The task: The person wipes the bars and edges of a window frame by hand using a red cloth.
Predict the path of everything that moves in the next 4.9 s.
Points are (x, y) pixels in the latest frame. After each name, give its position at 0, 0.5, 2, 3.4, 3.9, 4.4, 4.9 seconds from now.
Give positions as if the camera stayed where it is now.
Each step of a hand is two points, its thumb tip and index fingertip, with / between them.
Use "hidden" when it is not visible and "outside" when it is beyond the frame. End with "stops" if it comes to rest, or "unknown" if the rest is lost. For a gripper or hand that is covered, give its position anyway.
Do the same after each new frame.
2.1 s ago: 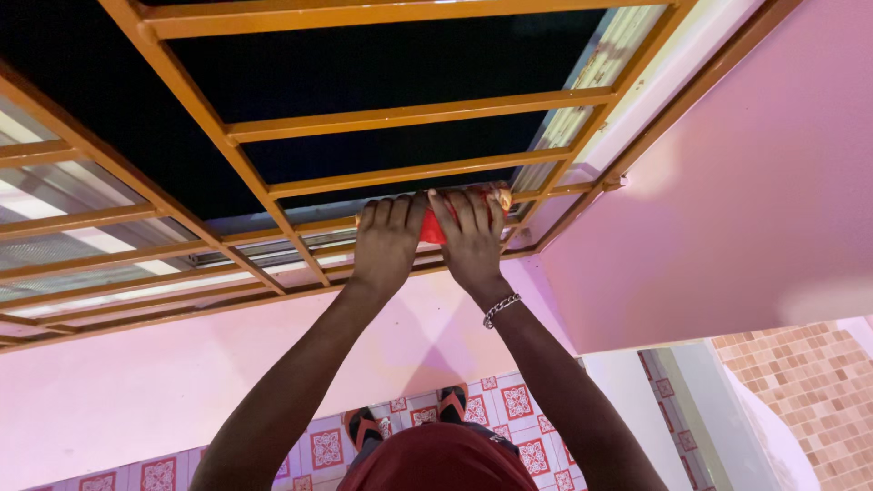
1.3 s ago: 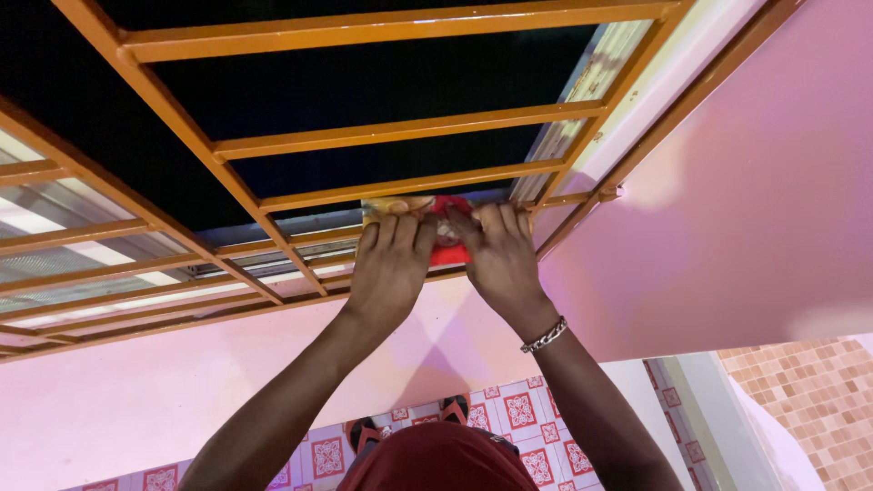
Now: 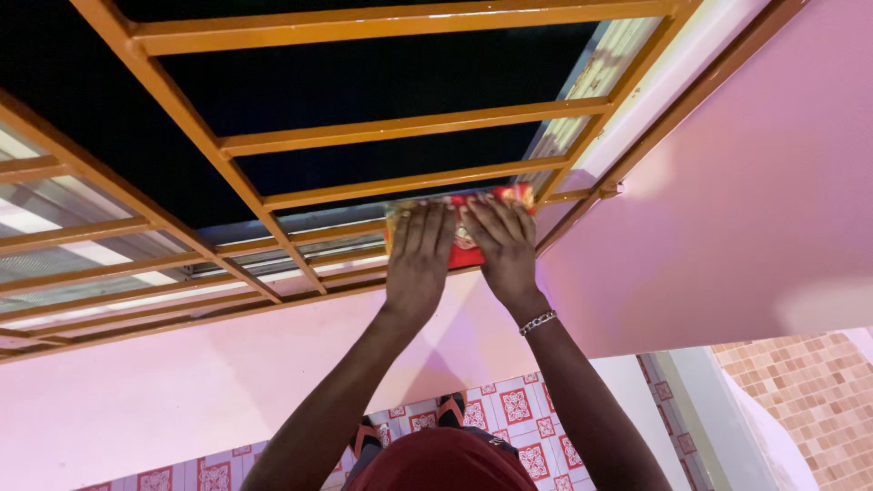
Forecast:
red patterned cloth: (460, 228) (394, 250) (403, 223) (555, 192) (349, 187) (516, 171) (419, 179)
left hand: (440, 250)/(446, 206) (370, 269)/(377, 228) (372, 237)/(389, 186) (537, 216)/(565, 168) (323, 218)/(324, 157) (494, 199)/(506, 146) (385, 217)/(395, 157)
right hand: (488, 239)/(463, 207) (410, 257)/(396, 220) (436, 237)/(403, 188) (570, 196)/(573, 155) (377, 213)/(349, 153) (515, 174)/(528, 136) (416, 191)/(427, 150)

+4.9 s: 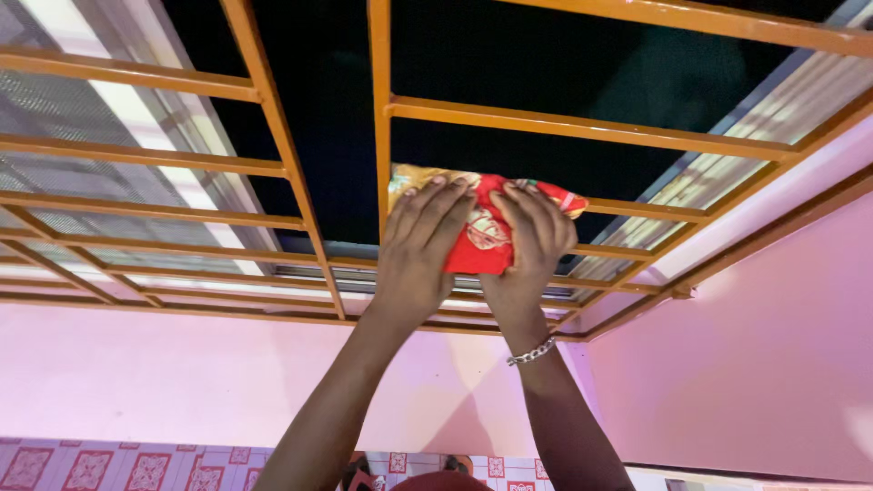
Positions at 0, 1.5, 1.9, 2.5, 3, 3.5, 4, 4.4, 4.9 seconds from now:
red patterned cloth: (482, 220) (461, 257) (530, 264) (589, 299) (621, 253) (585, 280) (486, 281) (491, 285) (511, 287)
left hand: (442, 248)/(464, 197) (421, 286)/(434, 236) (501, 281)/(521, 239) (581, 316)/(610, 291) (632, 280)/(665, 244) (566, 298)/(595, 263) (459, 299)/(475, 258) (467, 299)/(472, 262) (493, 301)/(500, 262)
right hand: (476, 230)/(495, 195) (467, 277)/(470, 242) (542, 280)/(538, 242) (604, 318)/(615, 285) (633, 268)/(668, 235) (596, 316)/(603, 274) (495, 306)/(496, 258) (512, 308)/(498, 266) (522, 318)/(521, 271)

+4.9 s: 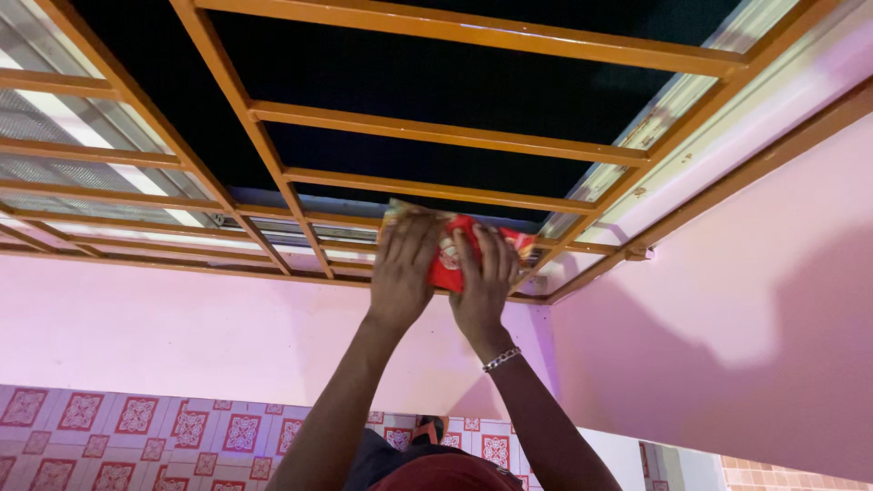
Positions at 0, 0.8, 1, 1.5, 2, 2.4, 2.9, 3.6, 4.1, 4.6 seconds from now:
red patterned cloth: (450, 247) (470, 269) (442, 265) (373, 273) (460, 286) (359, 276) (501, 291) (381, 262) (532, 285) (431, 251)
left hand: (431, 260)/(438, 220) (457, 274)/(464, 239) (423, 272)/(432, 239) (350, 285)/(352, 253) (440, 296)/(451, 262) (336, 288)/(341, 256) (488, 308)/(508, 283) (355, 273)/(371, 243) (524, 295)/(542, 264) (406, 263)/(431, 234)
right hand: (462, 279)/(459, 231) (487, 296)/(479, 250) (451, 293)/(448, 248) (399, 288)/(372, 260) (476, 315)/(468, 272) (381, 296)/(360, 260) (521, 323)/(518, 280) (404, 287)/(388, 243) (547, 311)/(545, 265) (444, 280)/(447, 230)

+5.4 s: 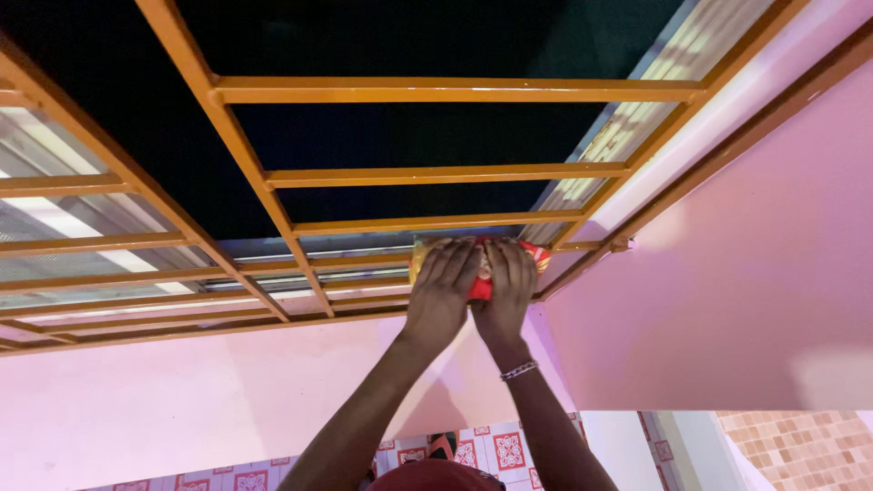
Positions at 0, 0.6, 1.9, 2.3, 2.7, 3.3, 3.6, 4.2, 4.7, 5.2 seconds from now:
red patterned cloth: (480, 267) (393, 240) (451, 198) (549, 190) (343, 217) (383, 247) (387, 279) (409, 250) (504, 239) (594, 222)
left hand: (460, 286)/(474, 248) (372, 281)/(375, 226) (431, 223)/(448, 166) (542, 218)/(560, 165) (321, 257)/(331, 195) (373, 269)/(355, 205) (370, 298)/(370, 246) (397, 261)/(404, 216) (502, 249)/(505, 205) (592, 248)/(625, 222)
right hand: (478, 282)/(489, 241) (425, 269)/(399, 217) (467, 222)/(455, 163) (546, 204)/(569, 160) (363, 243)/(345, 182) (390, 270)/(367, 230) (392, 306)/(385, 256) (437, 275)/(416, 226) (515, 260)/(518, 218) (602, 245)/(646, 197)

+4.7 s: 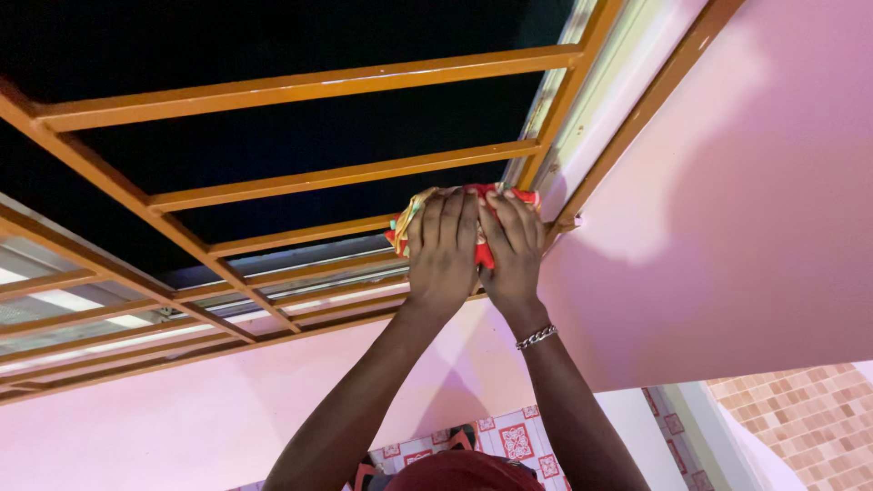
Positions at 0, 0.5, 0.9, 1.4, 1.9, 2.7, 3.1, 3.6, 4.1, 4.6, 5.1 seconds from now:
red patterned cloth: (471, 225) (551, 197) (508, 227) (521, 234) (496, 260) (473, 279) (463, 281) (384, 308) (365, 323) (391, 292) (403, 312)
left hand: (470, 236)/(466, 192) (553, 223)/(579, 193) (514, 251)/(531, 214) (507, 254)/(519, 216) (486, 275)/(503, 246) (472, 300)/(488, 275) (440, 306)/(455, 279) (361, 331)/(371, 307) (339, 351)/(352, 321) (376, 306)/(370, 282) (380, 337)/(381, 316)
right hand: (485, 245)/(481, 202) (563, 219)/(597, 166) (525, 255)/(542, 203) (525, 255)/(543, 208) (503, 278)/(526, 239) (483, 281)/(497, 250) (480, 307)/(487, 264) (401, 329)/(393, 289) (383, 346)/(369, 297) (391, 314)/(365, 291) (412, 333)/(387, 300)

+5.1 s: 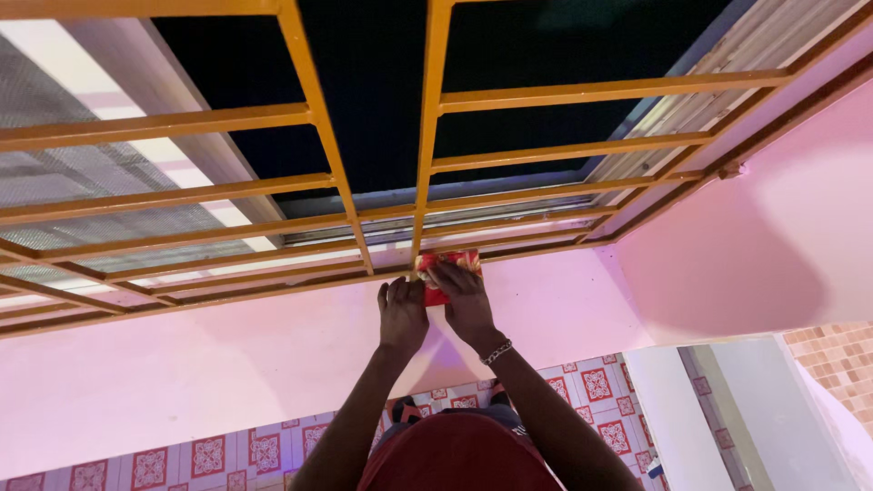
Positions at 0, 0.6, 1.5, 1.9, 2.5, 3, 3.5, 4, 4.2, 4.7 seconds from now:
red patterned cloth: (442, 278) (445, 240) (371, 260) (403, 236) (433, 218) (376, 203) (501, 176) (330, 211) (315, 176) (513, 140)
left hand: (417, 302)/(419, 281) (431, 264)/(438, 225) (349, 279)/(361, 248) (386, 244)/(394, 205) (422, 234)/(425, 194) (373, 229)/(356, 193) (493, 196)/(495, 149) (322, 233)/(310, 186) (320, 198)/(285, 160) (507, 162)/(509, 105)
right hand: (451, 299)/(428, 265) (470, 261)/(452, 230) (388, 278)/(367, 234) (420, 253)/(402, 201) (434, 227)/(439, 194) (395, 231)/(376, 187) (494, 175)/(511, 147) (339, 232)/(315, 178) (324, 205)/(304, 145) (509, 146)/(524, 106)

